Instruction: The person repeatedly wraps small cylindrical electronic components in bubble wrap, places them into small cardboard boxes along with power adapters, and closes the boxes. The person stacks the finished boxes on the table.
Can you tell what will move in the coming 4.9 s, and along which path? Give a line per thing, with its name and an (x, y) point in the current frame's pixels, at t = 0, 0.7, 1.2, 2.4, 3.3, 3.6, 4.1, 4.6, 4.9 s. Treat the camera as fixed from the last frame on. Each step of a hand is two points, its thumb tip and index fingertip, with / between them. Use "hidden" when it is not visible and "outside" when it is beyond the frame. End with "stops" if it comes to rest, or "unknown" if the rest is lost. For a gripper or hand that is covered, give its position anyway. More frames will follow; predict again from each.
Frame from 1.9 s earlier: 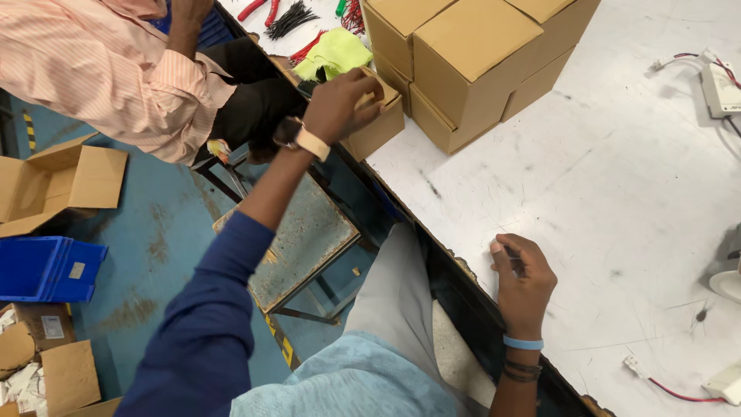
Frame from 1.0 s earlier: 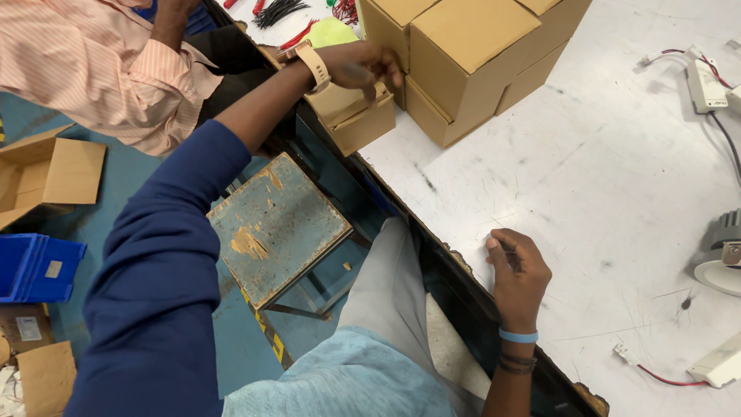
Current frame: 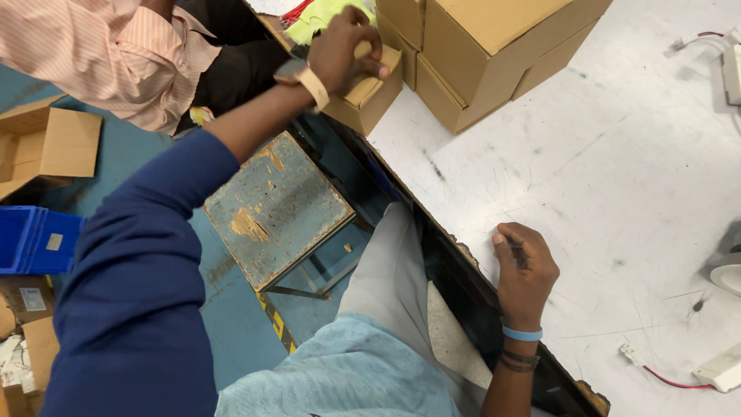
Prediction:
closed small cardboard box: (364, 86) (373, 78) (374, 71) (402, 63) stops
left hand: (390, 76)/(372, 54) (383, 98)/(388, 64) (388, 90)/(390, 57) (401, 68)/(401, 39) (497, 125)/(480, 125) (618, 95)/(633, 73) (579, 82)/(579, 66) (559, 104)/(561, 78) (561, 131)/(573, 113)
right hand: (497, 234)/(499, 226) (495, 237)/(497, 228) (494, 237)/(494, 230) (497, 237)/(500, 231) (496, 233)/(498, 228) (503, 234)/(505, 227) (503, 238)/(503, 231) (513, 255)/(514, 248) (520, 267)/(521, 261)

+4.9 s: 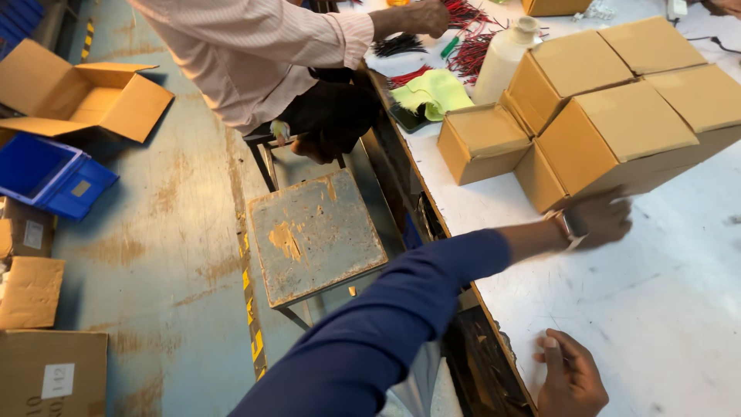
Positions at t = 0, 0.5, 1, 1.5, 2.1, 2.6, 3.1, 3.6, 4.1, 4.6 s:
small clear plastic bag: hidden hidden hidden hidden hidden outside outside outside (578, 395) (537, 321)
left hand: (616, 231)/(631, 220) (560, 244)/(544, 185) (550, 248)/(545, 206) (584, 315)/(589, 309) (589, 331)/(598, 324) (585, 327)/(596, 322) outside outside (596, 362)/(605, 365) (525, 268)/(548, 276)
right hand: (551, 341)/(552, 336) (543, 346)/(547, 340) (545, 326)/(546, 322) (635, 411)/(643, 406) outside outside outside outside outside outside

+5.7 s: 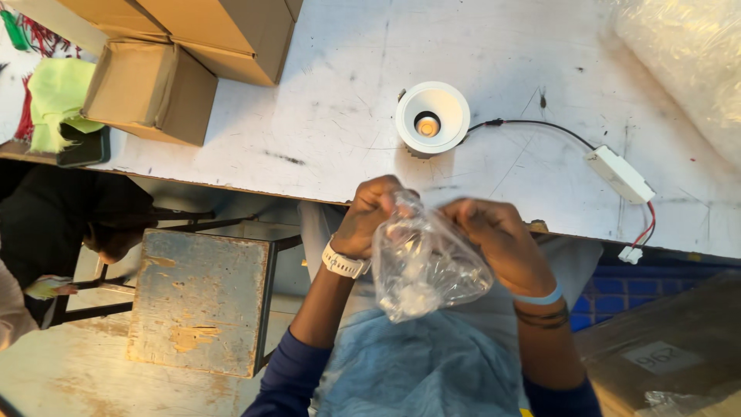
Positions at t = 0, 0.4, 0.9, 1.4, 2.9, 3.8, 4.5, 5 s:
small clear plastic bag: (424, 261) (427, 258) (429, 122) (441, 141) (565, 59) (562, 23) stops
grey and white cylindrical downlight: (432, 118) (432, 118) (428, 114) (438, 151) (533, 41) (532, 7) stops
white power adapter with wires: (621, 175) (621, 175) (621, 175) (621, 175) (621, 175) (681, 108) (656, 104) (656, 104)
small cardboard box with tuck lid: hidden hidden hidden hidden hidden hidden outside (681, 159)
left hand: (394, 201)/(394, 207) (411, 175)/(418, 177) (393, 90)/(394, 91) (408, 127)/(409, 112) (535, 80)/(519, 0) (484, 190)/(481, 162) (489, 189)/(486, 161) (452, 162)/(450, 133)
right hand: (464, 215)/(441, 222) (466, 240)/(457, 240) (440, 116)/(448, 107) (469, 84)/(472, 85) (519, 178)/(526, 172) (687, 166)/(702, 136) outside (665, 228)/outside

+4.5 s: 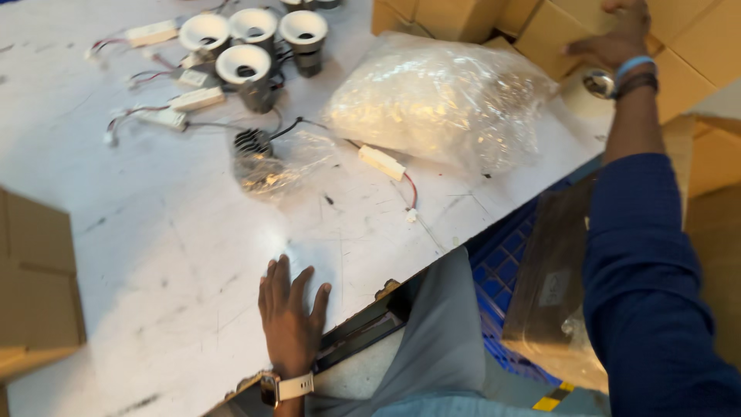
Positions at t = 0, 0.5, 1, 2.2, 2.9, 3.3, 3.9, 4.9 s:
small cardboard box with tuck lid: (602, 35) (395, 200) (270, 283) (255, 283) (259, 297) (243, 304) (221, 297) (234, 274)
left hand: (327, 285)/(309, 268) (274, 297)/(264, 271) (278, 308)/(262, 268) (180, 292)/(121, 256) (173, 324)/(163, 283) (178, 285)/(156, 280) (145, 327)/(138, 300) (192, 301)/(163, 270)
right hand: (565, 43)/outside (425, 240)/(441, 184) (311, 336)/(319, 247) (281, 341)/(288, 269) (292, 236)/(288, 221) (279, 257)/(275, 248) (253, 267)/(252, 241) (241, 231)/(252, 218)

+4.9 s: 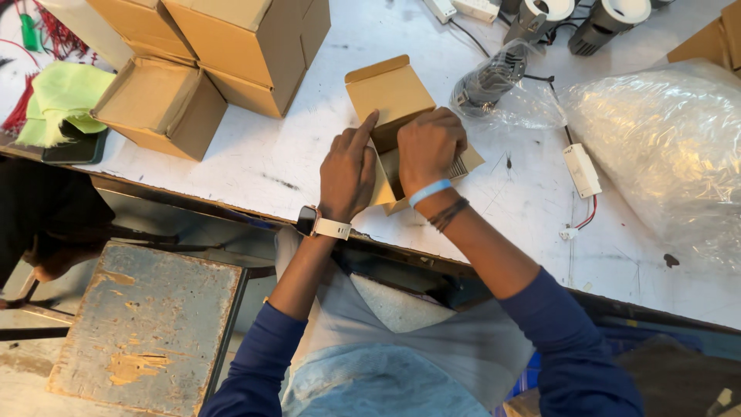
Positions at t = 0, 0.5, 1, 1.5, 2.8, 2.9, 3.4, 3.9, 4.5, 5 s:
small clear plastic bag: (505, 96) (505, 96) (505, 96) (499, 105) (411, 161) (407, 168) (418, 159) (412, 162) (433, 169) (441, 177)
grey and white cylindrical downlight: (489, 81) (489, 81) (489, 81) (495, 87) (408, 151) (405, 157) (415, 153) (408, 160) (433, 168) (440, 177)
white power adapter with wires: (581, 170) (581, 170) (581, 170) (581, 170) (581, 170) (581, 170) (581, 170) (581, 170) (581, 170) (566, 240)
small cardboard box with tuck lid: (405, 156) (412, 154) (414, 155) (415, 152) (413, 130) (407, 128) (414, 145) (419, 153) (431, 156) (436, 158)
left hand: (370, 149)/(375, 110) (382, 138)/(374, 104) (380, 137)/(375, 102) (379, 142)/(371, 103) (383, 141)/(377, 99) (383, 146)/(372, 103) (378, 137)/(382, 110) (381, 130)/(386, 106) (412, 181)/(415, 115) (412, 175)/(410, 161)
right hand: (433, 131)/(449, 128) (462, 119)/(469, 108) (482, 109)/(482, 106) (491, 93)/(496, 67) (435, 109)/(439, 109) (419, 126)/(430, 113) (436, 139)/(441, 136) (417, 180)/(422, 169) (556, 226)/(575, 210) (592, 246)/(623, 224)

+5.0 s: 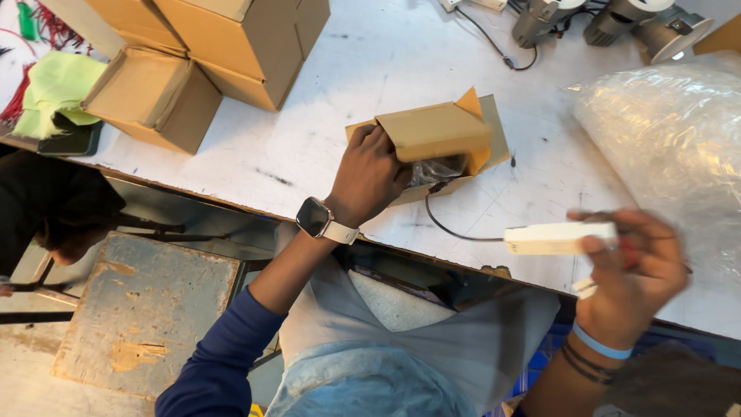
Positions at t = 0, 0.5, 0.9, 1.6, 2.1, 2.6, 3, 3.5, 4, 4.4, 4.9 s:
small clear plastic bag: (434, 171) (426, 177) (415, 170) (387, 168) (387, 168) (387, 168) (387, 168) (387, 168) hidden hidden hidden
grey and white cylindrical downlight: (433, 171) (424, 174) (415, 170) (387, 168) (387, 168) (387, 168) (387, 168) (387, 168) hidden hidden hidden
white power adapter with wires: (559, 239) (431, 151) (427, 124) (383, 132) hidden hidden hidden (415, 135) hidden hidden hidden
small cardboard box with tuck lid: (431, 153) (418, 153) (418, 153) (403, 157) (407, 158) (411, 155) (419, 150) (413, 155) (423, 149) (425, 158) (421, 163)
left hand: (406, 169)/(404, 155) (431, 186)/(412, 118) (406, 169)/(367, 102) (331, 150)/(339, 136) (369, 136)/(368, 130) (345, 125)/(361, 111) (387, 130)/(400, 99) (404, 144)/(321, 83) (425, 213)/(421, 175) (419, 210)/(430, 162) (420, 216)/(425, 170)
right hand: (585, 245)/(619, 223) (464, 164)/(500, 135) (437, 138)/(431, 130) (404, 153)/(387, 129) (401, 158)/(387, 137) (395, 144)/(385, 115) (394, 165)/(388, 131) (457, 163)/(478, 129) (469, 168)/(489, 132) (464, 177)/(474, 150) (455, 194)/(466, 175)

